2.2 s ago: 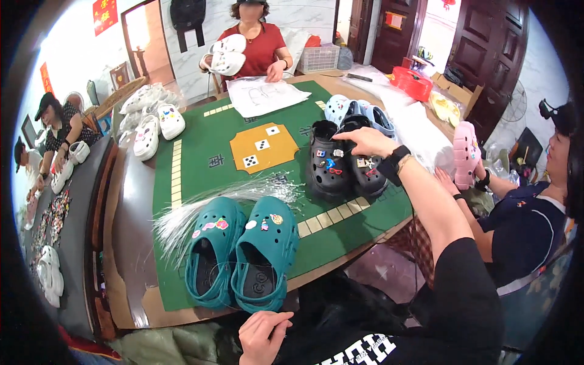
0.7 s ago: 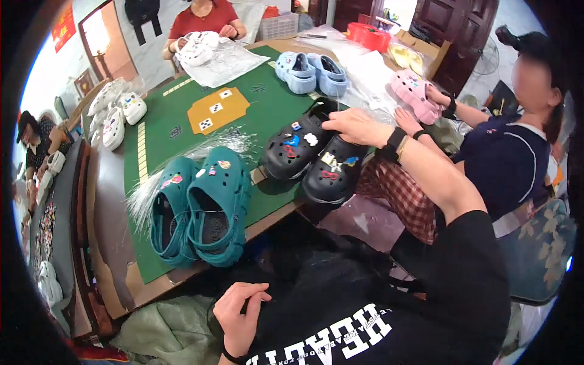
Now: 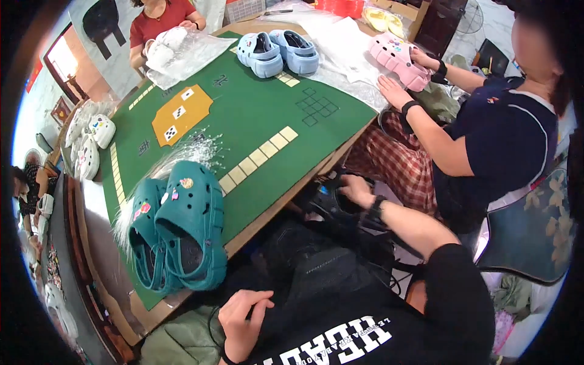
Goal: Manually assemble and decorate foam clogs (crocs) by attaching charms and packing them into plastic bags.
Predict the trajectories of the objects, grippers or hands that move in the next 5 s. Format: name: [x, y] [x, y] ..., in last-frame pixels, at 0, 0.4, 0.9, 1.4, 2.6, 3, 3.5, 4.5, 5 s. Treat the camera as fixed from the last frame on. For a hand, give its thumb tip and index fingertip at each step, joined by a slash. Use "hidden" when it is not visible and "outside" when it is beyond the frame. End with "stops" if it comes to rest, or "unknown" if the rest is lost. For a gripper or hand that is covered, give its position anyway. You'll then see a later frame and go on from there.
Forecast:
pair of teal clogs: [176, 228] [176, 228] [176, 228] [176, 228] [182, 229] [181, 228] [188, 230] [184, 219] [187, 218]
thin clear plastic tie: [164, 254] [164, 254] [164, 254] [164, 254] [193, 254] [195, 256] [196, 257] [177, 268] [170, 268]
left hand: [262, 299]/[267, 295] [233, 284]/[240, 279] [232, 270]/[238, 268] [181, 297]/[183, 292] [226, 275]/[214, 251] [209, 264]/[203, 241] [206, 280]/[211, 275] [180, 279]/[184, 266] [170, 282]/[167, 269]
right hand: [340, 190]/[339, 182] [283, 153]/[287, 148] [310, 162]/[313, 157] [338, 205]/[336, 210] [195, 233]/[194, 235] [214, 228]/[208, 233] [209, 223]/[203, 226] [162, 260]/[171, 264] [176, 275]/[177, 273]

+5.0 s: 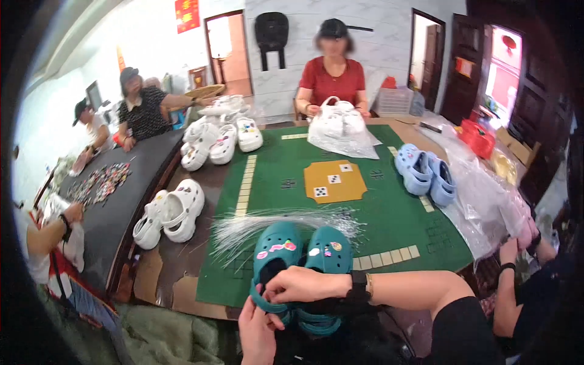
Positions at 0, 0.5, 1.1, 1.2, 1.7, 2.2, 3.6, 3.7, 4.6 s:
pair of teal clogs: [303, 265] [299, 264] [430, 215] stops
pair of white clogs: [170, 214] [170, 214] [170, 214] [170, 214] [170, 214] [170, 214] [170, 214] [170, 213] [218, 230]
thin clear plastic tie: [283, 296] [282, 291] [293, 300] [295, 302] [311, 321] [305, 309] hidden hidden hidden
crumpled clear plastic bag: [172, 209] [172, 209] [172, 209] [172, 209] [172, 209] [172, 209] [172, 209] [172, 207] [210, 218]
left hand: [265, 302]/[267, 291] [273, 297]/[275, 289] [258, 307]/[265, 300] [284, 313]/[285, 305] [309, 333]/[308, 325] [298, 330]/[299, 313] [163, 237]/[160, 219] [178, 239]/[171, 217] [206, 246]/[200, 239]
right hand: [276, 301]/[274, 299] [291, 297]/[293, 292] [338, 308]/[325, 295] [311, 318]/[298, 303] [334, 323]/[323, 317] [371, 269]/[372, 265] [483, 224]/[478, 209] [478, 237]/[474, 228] [375, 271]/[367, 260]

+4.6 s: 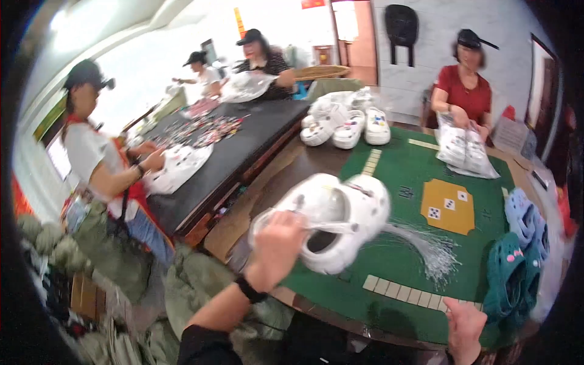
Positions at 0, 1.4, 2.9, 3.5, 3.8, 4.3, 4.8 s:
pair of white clogs: [324, 219] [393, 277] [389, 290] stops
thin clear plastic tie: hidden hidden [358, 338] [369, 336] [375, 344] [388, 329] [399, 313]
crumpled clear plastic bag: [324, 208] [434, 364] hidden hidden hidden hidden hidden
left hand: [305, 231]/[302, 223] [363, 343]/[366, 331] [336, 322]/[336, 308] [349, 341]/[363, 334] [359, 337]/[373, 338] outside/[387, 364] [367, 343]/[380, 329]
right hand: [449, 316]/[449, 304] [421, 344]/[411, 333] [407, 320]/[399, 312] [391, 344]/[385, 333] [386, 360]/[381, 351] [389, 354]/[380, 352] [428, 310]/[429, 306]

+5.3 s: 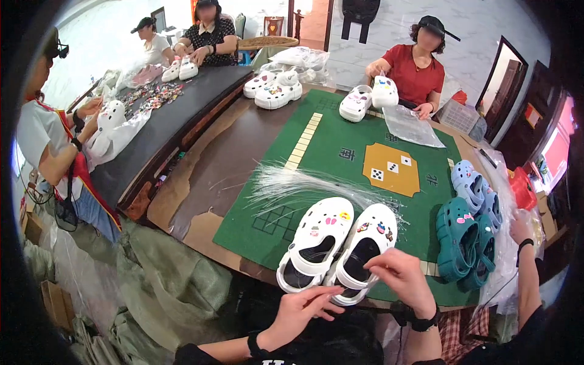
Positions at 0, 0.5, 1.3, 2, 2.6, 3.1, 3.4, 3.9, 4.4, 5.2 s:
thin clear plastic tie: [351, 278] [301, 303] [313, 287] [321, 270] [345, 284] [304, 307] [348, 290] [334, 300] stops
left hand: [327, 297]/[338, 287] [260, 284]/[259, 271] [309, 277]/[317, 273] [293, 275]/[299, 272] [318, 280]/[317, 275] [265, 254]/[268, 249] [316, 285]/[320, 277] [325, 302]/[327, 299] [321, 297]/[321, 293] [320, 297]/[320, 293]
right hand: [373, 273]/[371, 267] [349, 271]/[347, 260] [323, 269]/[319, 248] [360, 256]/[358, 253] [391, 291]/[383, 284] [457, 309]/[448, 295] [389, 289]/[387, 286] [341, 308]/[345, 297] [339, 304]/[344, 297] [343, 293]/[344, 289]

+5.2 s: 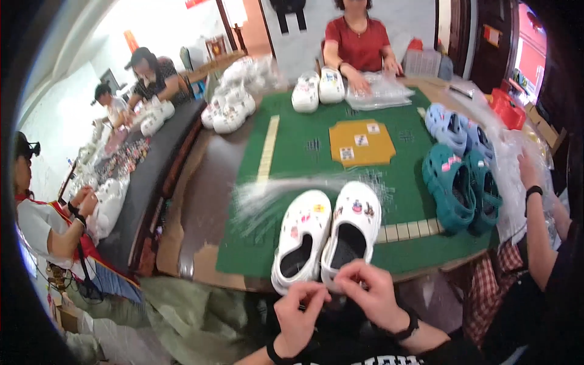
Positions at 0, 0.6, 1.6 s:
thin clear plastic tie: [329, 288] [335, 291] [341, 297]
left hand: [321, 292]/[319, 289] [326, 296]/[326, 291] [338, 302]/[336, 296]
right hand: [338, 283]/[339, 279] [339, 292]/[341, 288] [342, 302]/[347, 294]

